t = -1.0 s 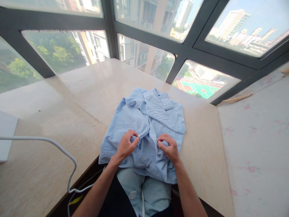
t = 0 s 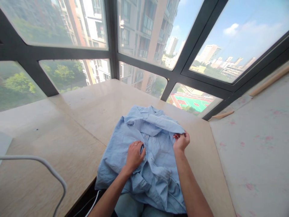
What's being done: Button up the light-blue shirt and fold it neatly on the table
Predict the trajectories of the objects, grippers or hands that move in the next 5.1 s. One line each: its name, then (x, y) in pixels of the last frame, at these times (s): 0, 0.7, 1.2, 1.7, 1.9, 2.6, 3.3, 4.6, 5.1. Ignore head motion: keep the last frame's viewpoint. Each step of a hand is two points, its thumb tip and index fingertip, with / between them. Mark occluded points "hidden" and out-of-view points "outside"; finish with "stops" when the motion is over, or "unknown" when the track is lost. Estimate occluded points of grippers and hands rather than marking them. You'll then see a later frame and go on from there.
left hand: (144, 148)/(145, 144) (143, 126)/(144, 119) (118, 117)/(120, 115) (147, 143)/(146, 140) (143, 145)/(145, 143) (137, 150)/(145, 143) (143, 148)/(144, 144) (144, 148)/(147, 148) (142, 150)/(144, 149)
right hand: (181, 132)/(181, 129) (158, 142)/(154, 140) (152, 146)/(149, 146) (150, 142)/(149, 144) (145, 143)/(146, 143) (145, 145)/(144, 149) (148, 146)/(147, 146) (149, 147)/(149, 147) (157, 143)/(157, 143)

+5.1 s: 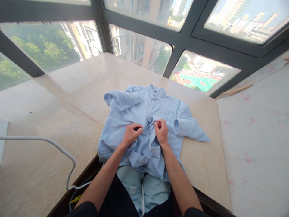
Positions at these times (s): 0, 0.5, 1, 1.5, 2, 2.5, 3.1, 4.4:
light-blue button-up shirt: (146, 124) (146, 124) (144, 127) (147, 126) (150, 128) stops
left hand: (140, 129)/(143, 128) (139, 131)/(142, 130) (138, 135)/(139, 137) (142, 126)/(141, 122) (149, 122)/(151, 122) (149, 123)/(151, 124) stops
right hand: (156, 123)/(157, 122) (159, 126)/(159, 122) (145, 124)/(144, 123) (152, 121)/(150, 120) (155, 120)/(152, 119) (155, 120)/(152, 120) (153, 122)/(150, 121) (153, 123)/(150, 125)

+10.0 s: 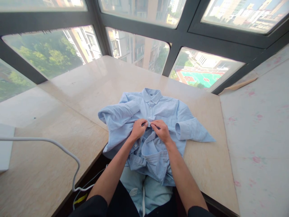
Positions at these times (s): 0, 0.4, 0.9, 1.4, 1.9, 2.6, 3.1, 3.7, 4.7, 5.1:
right hand: (152, 125)/(149, 125) (152, 125)/(150, 125) (152, 125)/(149, 126) (151, 125)/(149, 126) (150, 124)/(148, 125) (151, 124)/(148, 126) (150, 125)/(148, 127) (150, 124)/(148, 126) (147, 125)/(148, 128) (148, 124)/(151, 117)

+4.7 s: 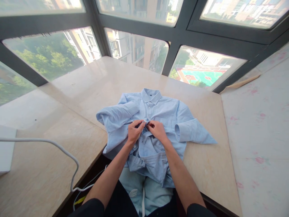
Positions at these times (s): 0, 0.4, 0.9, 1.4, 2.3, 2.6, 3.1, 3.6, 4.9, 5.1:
left hand: (144, 123)/(145, 122) (142, 126)/(143, 126) (141, 128)/(140, 130) (145, 126)/(146, 124) (150, 126)/(149, 123) (147, 126)/(148, 124) (147, 126)/(148, 124) (146, 125)/(148, 125) (145, 124)/(148, 125) (142, 126)/(145, 127)
right hand: (147, 125)/(147, 128) (147, 124)/(150, 117) (150, 122)/(149, 124) (150, 121)/(148, 123) (154, 124)/(155, 128) (150, 124)/(151, 125) (150, 125)/(145, 122) (149, 124)/(145, 123) (150, 123)/(148, 125) (148, 124)/(150, 120)

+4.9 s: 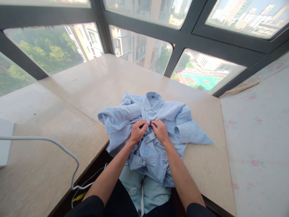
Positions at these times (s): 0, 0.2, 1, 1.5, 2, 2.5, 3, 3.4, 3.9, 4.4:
left hand: (147, 124)/(150, 125) (144, 125)/(147, 127) (151, 124)/(150, 119) (147, 123)/(146, 124) (147, 123)/(147, 123) (149, 124)/(150, 121) (147, 123)/(150, 123) stops
right hand: (152, 123)/(150, 125) (150, 123)/(151, 120) (161, 125)/(160, 129) (163, 124)/(158, 120) (150, 123)/(146, 119) (152, 123)/(151, 120) (152, 123)/(150, 122) (150, 124)/(149, 123) (150, 123)/(150, 127) (151, 123)/(149, 126)

